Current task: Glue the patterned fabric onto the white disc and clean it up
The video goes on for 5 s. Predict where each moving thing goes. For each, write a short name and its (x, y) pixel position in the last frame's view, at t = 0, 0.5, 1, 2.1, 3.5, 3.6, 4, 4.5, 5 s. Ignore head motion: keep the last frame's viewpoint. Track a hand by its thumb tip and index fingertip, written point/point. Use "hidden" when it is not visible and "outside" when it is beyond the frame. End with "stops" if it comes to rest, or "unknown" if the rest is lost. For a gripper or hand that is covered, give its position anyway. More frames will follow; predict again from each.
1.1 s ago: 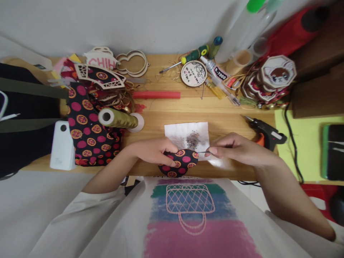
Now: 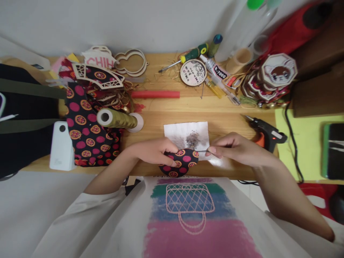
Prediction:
gourd-shaped piece covered in black patterned fabric: (181, 162) (181, 161) (177, 162) (161, 151) (172, 141) (172, 141) (168, 139) (164, 138) (165, 138)
small thread snips with dark blades: (207, 151) (203, 146) (199, 140) (200, 139) (209, 141) (207, 142) (203, 144) (201, 151) (201, 150)
left hand: (178, 166)/(165, 159) (180, 165)/(167, 161) (175, 165)/(165, 164) (158, 146)/(157, 140) (181, 146)/(176, 136) (181, 145)/(176, 137) (177, 144)/(170, 136) (171, 141)/(167, 132) (172, 141)/(167, 132)

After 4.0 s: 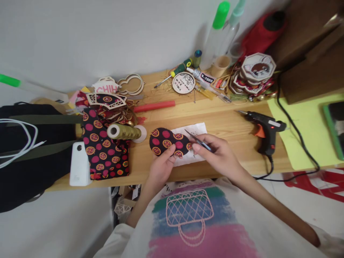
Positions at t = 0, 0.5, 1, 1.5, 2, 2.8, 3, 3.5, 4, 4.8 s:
gourd-shaped piece covered in black patterned fabric: (169, 143) (165, 142) (166, 142) (166, 145) (167, 146) (168, 145) (169, 145) (174, 135) (179, 133) (182, 133)
small thread snips with dark blades: (200, 142) (200, 148) (199, 148) (199, 148) (201, 150) (203, 150) (202, 150) (207, 151) (201, 155) (200, 155)
left hand: (177, 145)/(171, 140) (171, 143)/(167, 137) (173, 143)/(168, 137) (174, 146)/(168, 140) (175, 147)/(171, 142) (177, 146)/(172, 139) (177, 146)/(172, 141) (178, 142)/(174, 130) (181, 139)/(180, 129) (184, 140)/(184, 128)
right hand: (195, 145)/(196, 150) (202, 146)/(211, 164) (200, 145)/(208, 163) (200, 146)/(210, 164) (201, 147)/(212, 166) (202, 146)/(214, 164) (203, 145)/(210, 164) (208, 152)/(224, 161) (203, 157)/(214, 165) (199, 157)/(207, 164)

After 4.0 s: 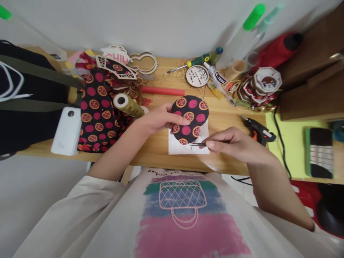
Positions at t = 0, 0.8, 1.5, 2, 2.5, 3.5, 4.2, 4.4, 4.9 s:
gourd-shaped piece covered in black patterned fabric: (189, 119) (191, 121) (191, 120) (189, 117) (192, 117) (195, 116) (194, 118) (195, 119) (196, 122)
small thread snips with dark blades: (204, 145) (202, 144) (201, 143) (201, 140) (201, 140) (201, 138) (202, 140) stops
left hand: (190, 124)/(190, 115) (191, 127)/(193, 116) (190, 126)/(192, 121) (188, 123)/(192, 116) (193, 123)/(195, 118) (196, 120)/(194, 122) (195, 121)/(192, 123) (196, 122)/(194, 125) (197, 125)/(195, 127)
right hand: (207, 145)/(212, 156) (203, 145)/(206, 154) (201, 144)/(202, 152) (203, 142)/(201, 148) (201, 141)/(202, 148) (202, 141)/(200, 147) (204, 142)/(203, 148) (204, 142)/(204, 148) (204, 142)/(217, 151)

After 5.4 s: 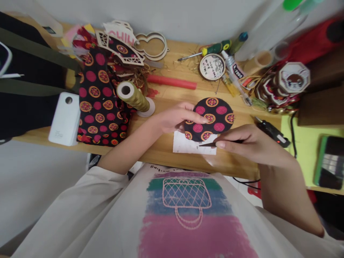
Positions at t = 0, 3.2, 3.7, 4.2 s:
gourd-shaped piece covered in black patterned fabric: (209, 119) (210, 113) (211, 111) (211, 110)
left hand: (210, 123)/(207, 125) (212, 117)/(205, 119) (214, 115)/(201, 118) (216, 115)/(201, 119)
right hand: (217, 147)/(223, 156) (215, 140)/(214, 148) (216, 140)/(216, 148) unknown

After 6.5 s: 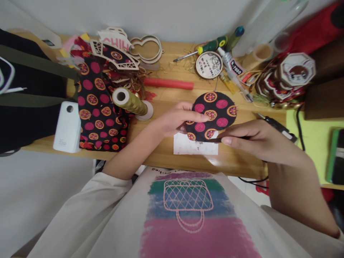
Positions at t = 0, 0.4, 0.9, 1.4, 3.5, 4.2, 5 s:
gourd-shaped piece covered in black patterned fabric: (210, 116) (210, 116) (210, 114) (212, 115) (210, 113) (209, 108) (208, 107)
left hand: (211, 119)/(207, 121) (212, 119)/(207, 121) (211, 118)/(206, 120) (212, 119)/(207, 122) (217, 117)/(201, 120) (214, 112)/(200, 117) (212, 111)/(200, 116)

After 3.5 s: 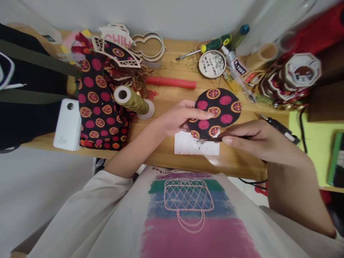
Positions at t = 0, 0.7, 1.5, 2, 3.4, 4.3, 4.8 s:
gourd-shaped piece covered in black patterned fabric: (213, 113) (212, 108) (212, 107) (212, 107) (212, 104) stops
left hand: (220, 118)/(204, 121) (218, 113)/(203, 118) (215, 111)/(202, 116) (216, 111)/(202, 117) (220, 109)/(202, 115) (221, 106)/(199, 114) (220, 106)/(201, 114)

